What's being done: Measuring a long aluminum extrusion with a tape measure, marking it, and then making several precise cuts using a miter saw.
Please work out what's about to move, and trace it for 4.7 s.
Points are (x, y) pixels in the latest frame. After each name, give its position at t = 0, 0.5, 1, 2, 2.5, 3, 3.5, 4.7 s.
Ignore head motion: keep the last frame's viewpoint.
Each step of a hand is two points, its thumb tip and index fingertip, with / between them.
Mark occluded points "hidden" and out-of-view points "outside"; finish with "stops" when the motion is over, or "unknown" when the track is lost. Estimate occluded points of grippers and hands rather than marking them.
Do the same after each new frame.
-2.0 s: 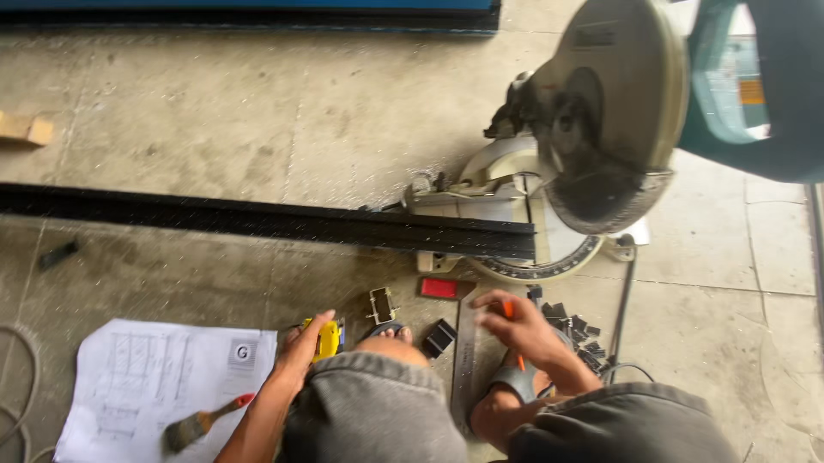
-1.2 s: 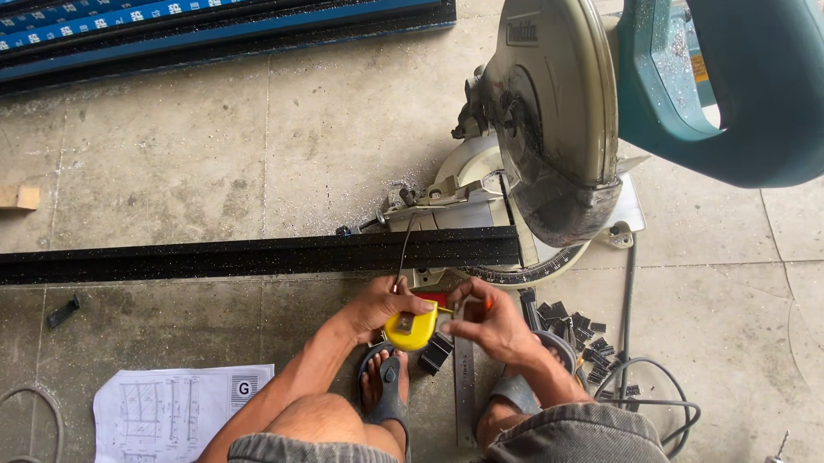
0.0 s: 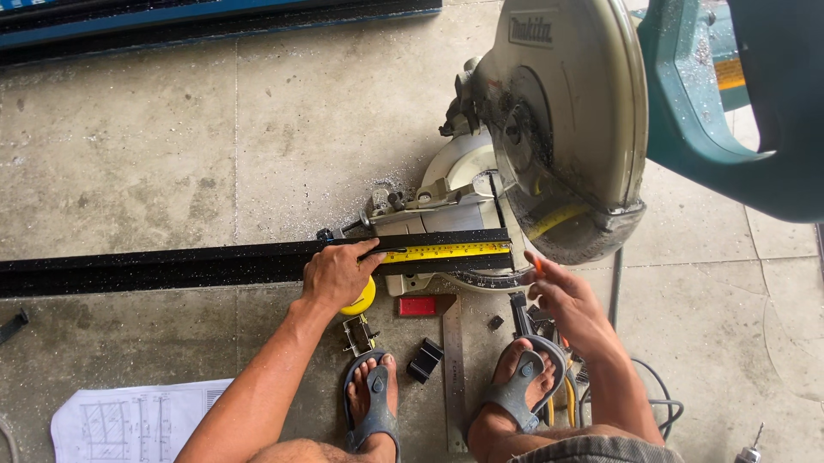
yellow tape measure: (358, 297) (359, 297) (360, 296) (360, 296) (361, 319) (405, 369) hidden (436, 397)
orange pencil: (538, 269) (571, 268) (529, 253) (521, 249) (516, 351) (445, 377) (445, 368) (445, 368)
long black aluminum extrusion: (255, 264) (255, 264) (255, 264) (255, 264) (255, 264) (255, 264) (99, 296) (220, 283)
miter saw with teal handle: (566, 129) (566, 129) (566, 129) (566, 129) (566, 129) (566, 129) (566, 129) (553, 146)
left hand: (376, 260)/(377, 247) (377, 260)/(377, 245) (377, 260)/(379, 246) (377, 259)/(379, 244) (399, 287)/(398, 257) (422, 342)/(409, 330) (361, 301)/(332, 253) (369, 278)/(345, 230)
right hand: (541, 294)/(529, 259) (512, 257)/(508, 263) (491, 255)/(492, 254) (496, 257)/(491, 253) (488, 309)/(480, 304) (480, 364)/(460, 332) unknown

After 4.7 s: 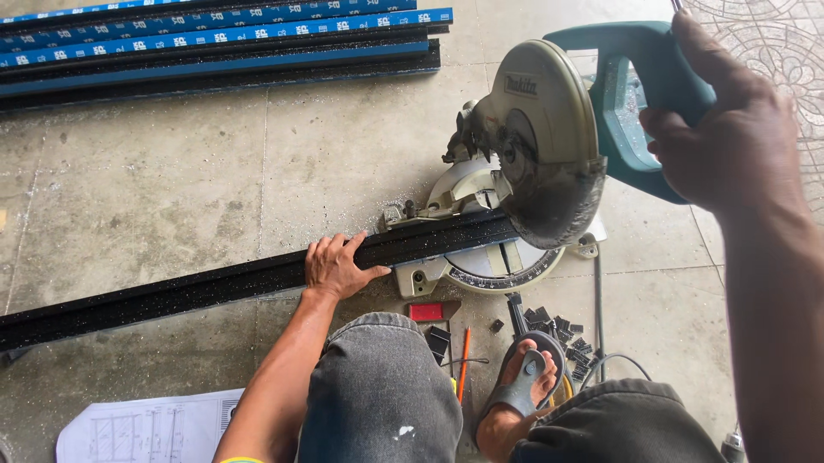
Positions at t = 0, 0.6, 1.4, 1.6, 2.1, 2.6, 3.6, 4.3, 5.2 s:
long black aluminum extrusion: (264, 277) (260, 250) (261, 248) (257, 247) (255, 247) (252, 250) (241, 252) (232, 255) (230, 255)
miter saw with teal handle: (543, 144) (541, 131) (530, 143) (527, 142) (522, 169) (522, 176) (521, 179) stops
left hand: (389, 277)/(365, 240) (387, 266)/(376, 210) (410, 258)/(382, 221) (409, 259)/(382, 220) (404, 265)/(381, 214) (402, 262)/(381, 219) (401, 260)/(382, 219) (402, 262)/(380, 226) (402, 260)/(379, 226)
right hand: (656, 120)/(685, 20) (646, 117)/(685, 21) (615, 158)/(667, 57) (613, 167)/(660, 65) (601, 222)/(653, 150) (597, 237)/(652, 175) (599, 242)/(656, 182) (596, 249)/(653, 192) (594, 252)/(648, 200)

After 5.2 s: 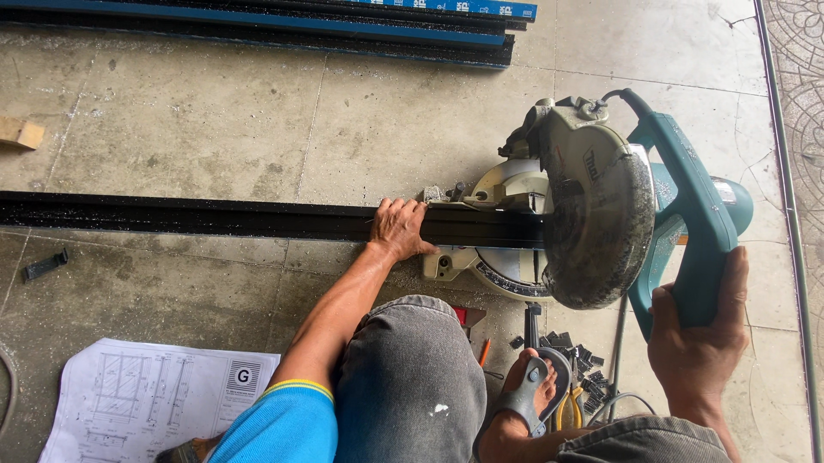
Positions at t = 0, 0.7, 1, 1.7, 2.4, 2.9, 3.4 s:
long black aluminum extrusion: (273, 220) (273, 220) (280, 221) (291, 220) (289, 219) (283, 220) (280, 220)
miter saw with teal handle: (596, 208) (597, 208) (605, 205) (613, 202) (610, 205) (605, 208) (602, 207)
right hand: (665, 298)/(744, 258) (662, 299)/(742, 259) (679, 288)/(763, 234) (687, 282)/(771, 226) (682, 290)/(764, 238) (675, 294)/(756, 245) (669, 297)/(746, 254)

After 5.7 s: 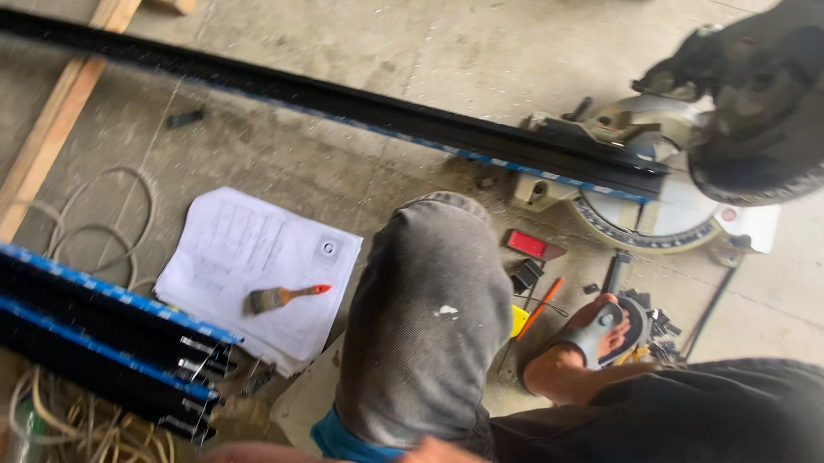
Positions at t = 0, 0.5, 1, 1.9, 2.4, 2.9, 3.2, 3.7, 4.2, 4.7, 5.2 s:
long black aluminum extrusion: (335, 104) (335, 104) (335, 104) (440, 152) (431, 164) (424, 175) (429, 181) (425, 181) (435, 178) (438, 183) (431, 191)
yellow-handled pliers: hidden hidden hidden (633, 364) (681, 349) (688, 311) (682, 316) (667, 328) (694, 314) (699, 324) (685, 333)

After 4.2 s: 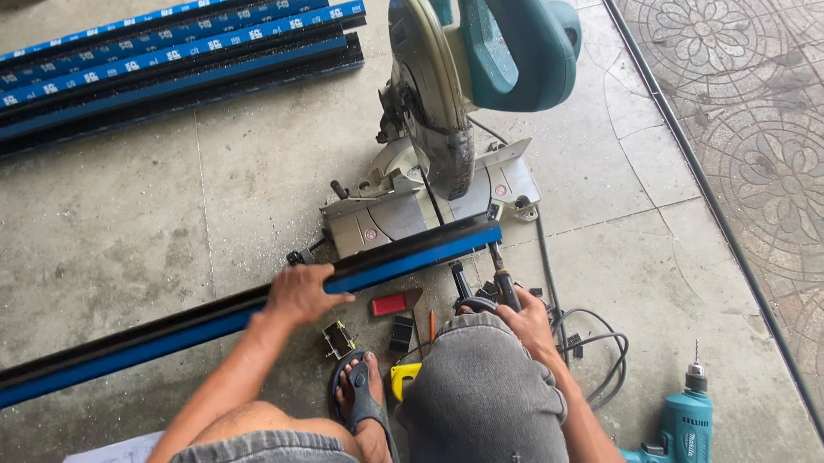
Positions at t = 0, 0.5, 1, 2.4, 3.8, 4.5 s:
long black aluminum extrusion: (252, 313) (257, 315) (256, 326) (254, 327) (253, 314) (238, 303)
yellow-handled pliers: (503, 280) (514, 285) (516, 298) (504, 295) (505, 286) (543, 324)
left hand: (356, 308)/(326, 301) (364, 310)/(334, 304) (360, 319)/(338, 294) (360, 322)/(340, 310) (360, 314)/(343, 305) (316, 273)/(297, 287)
right hand: (492, 323)/(492, 312) (503, 324)/(504, 323) (506, 335)/(504, 329) (493, 336)/(491, 329) (450, 341)/(455, 339) (403, 391)/(408, 372)

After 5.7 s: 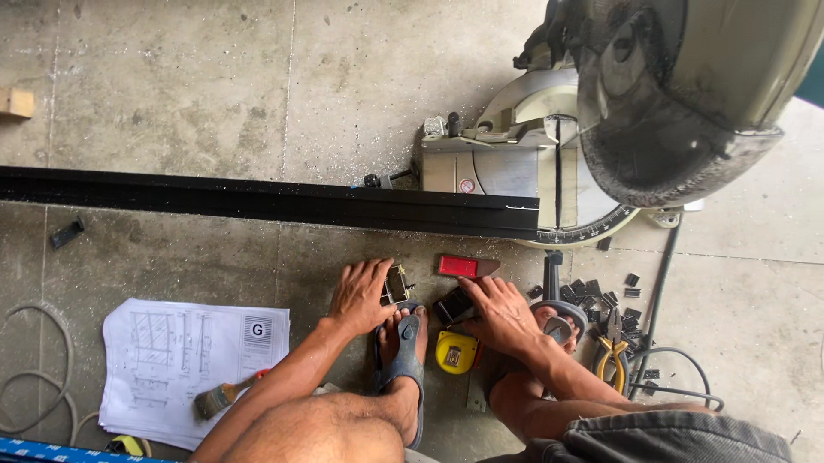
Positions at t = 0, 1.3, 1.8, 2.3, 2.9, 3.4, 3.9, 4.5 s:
orange pencil: (501, 322) (501, 322) (501, 322) (501, 322) (501, 322) (500, 296) (499, 299) (497, 304)
short black aluminum profile offcut: (453, 305) (525, 263) (544, 217) (535, 214) (525, 207) (529, 194) stops
left hand: (391, 312)/(393, 266) (537, 268)/(528, 240) (536, 251)/(539, 170) (526, 252)/(541, 181) (522, 239)/(539, 176) (528, 228)/(538, 168) (526, 226)/(538, 171) (522, 227)/(534, 174)
right hand: (470, 330)/(463, 287) (534, 273)/(519, 254) (547, 258)/(559, 191) (544, 248)/(546, 183) (538, 267)/(557, 236) (490, 318)/(494, 309) (500, 312)/(500, 296) (501, 286)/(509, 277)

